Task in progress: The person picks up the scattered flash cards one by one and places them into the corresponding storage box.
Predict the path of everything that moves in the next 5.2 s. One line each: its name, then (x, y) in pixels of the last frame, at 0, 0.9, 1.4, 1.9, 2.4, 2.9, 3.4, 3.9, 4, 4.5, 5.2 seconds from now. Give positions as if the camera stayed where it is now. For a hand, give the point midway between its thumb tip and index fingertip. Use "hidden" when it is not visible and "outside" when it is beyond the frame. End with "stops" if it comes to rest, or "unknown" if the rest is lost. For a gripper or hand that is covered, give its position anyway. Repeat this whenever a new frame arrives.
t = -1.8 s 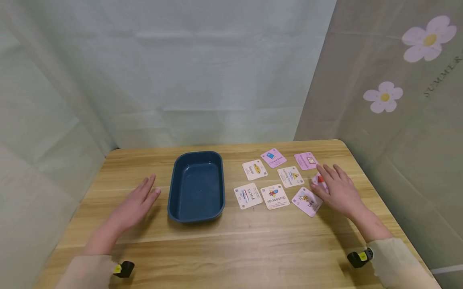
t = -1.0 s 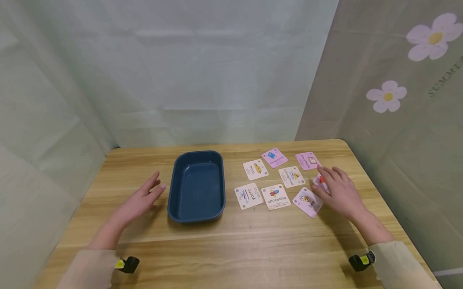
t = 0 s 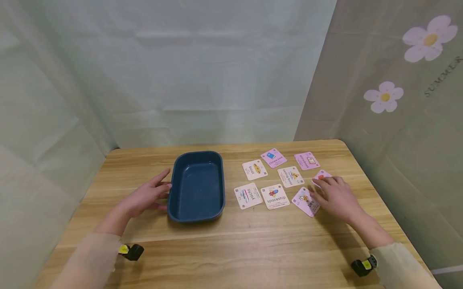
right hand: (306, 189) (307, 198) (303, 202) (306, 203) (306, 205) (306, 206) (307, 205) (308, 207) (308, 207) (310, 206) (311, 202)

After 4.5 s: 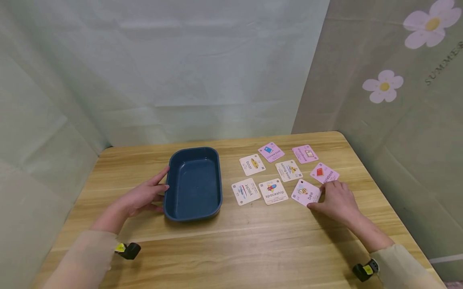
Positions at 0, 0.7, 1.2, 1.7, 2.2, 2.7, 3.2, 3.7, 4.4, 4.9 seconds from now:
pink bee flash card: (306, 193) (306, 195) (306, 194) (305, 193) (305, 188) (305, 180) (301, 169) (291, 161) (279, 157) (266, 156)
right hand: (309, 201) (310, 196) (308, 193) (312, 191) (310, 187) (311, 179) (309, 167) (298, 159) (286, 156) (272, 155)

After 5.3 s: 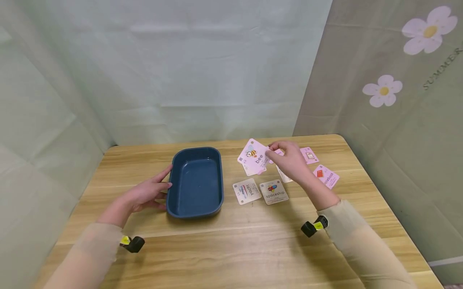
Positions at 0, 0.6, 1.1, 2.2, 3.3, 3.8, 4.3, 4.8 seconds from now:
pink bee flash card: (254, 156) (236, 159) (223, 162) (199, 179) (197, 195) (199, 196) (199, 197) (204, 201)
right hand: (261, 154) (242, 155) (228, 157) (200, 172) (197, 187) (197, 189) (198, 189) (198, 186)

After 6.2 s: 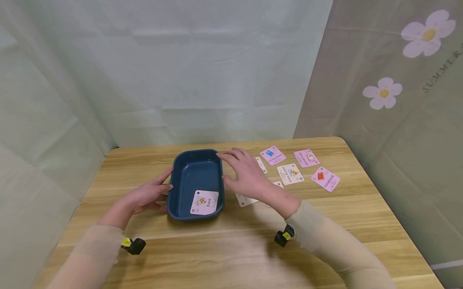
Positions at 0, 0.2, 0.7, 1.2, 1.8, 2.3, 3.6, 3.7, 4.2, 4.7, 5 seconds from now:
right hand: (212, 165) (219, 163) (240, 156) (266, 153) (293, 151) (313, 150) (321, 168) (321, 170) (321, 178) (323, 180) (324, 181)

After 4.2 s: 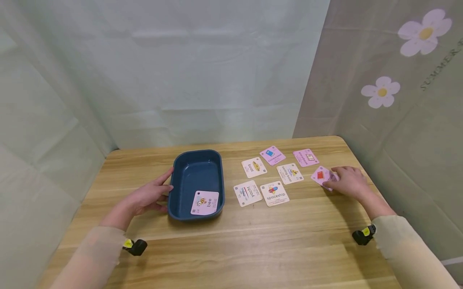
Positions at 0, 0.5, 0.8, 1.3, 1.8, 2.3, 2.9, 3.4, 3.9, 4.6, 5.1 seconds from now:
pink notebook flash card with red picture: (324, 177) (324, 177) (324, 177) (324, 178) (325, 177) (325, 177) (325, 177) (326, 176) (327, 176) (324, 173) (314, 170)
right hand: (321, 177) (322, 180) (323, 180) (323, 181) (323, 181) (323, 181) (326, 177) (329, 174) (330, 173) (327, 169) (316, 165)

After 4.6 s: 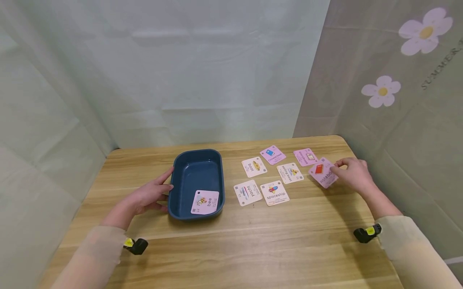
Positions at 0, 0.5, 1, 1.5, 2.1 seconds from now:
pink notebook flash card with red picture: (324, 173) (314, 169) (298, 166) (283, 164) (269, 163)
right hand: (327, 168) (316, 165) (301, 162) (287, 161) (271, 160)

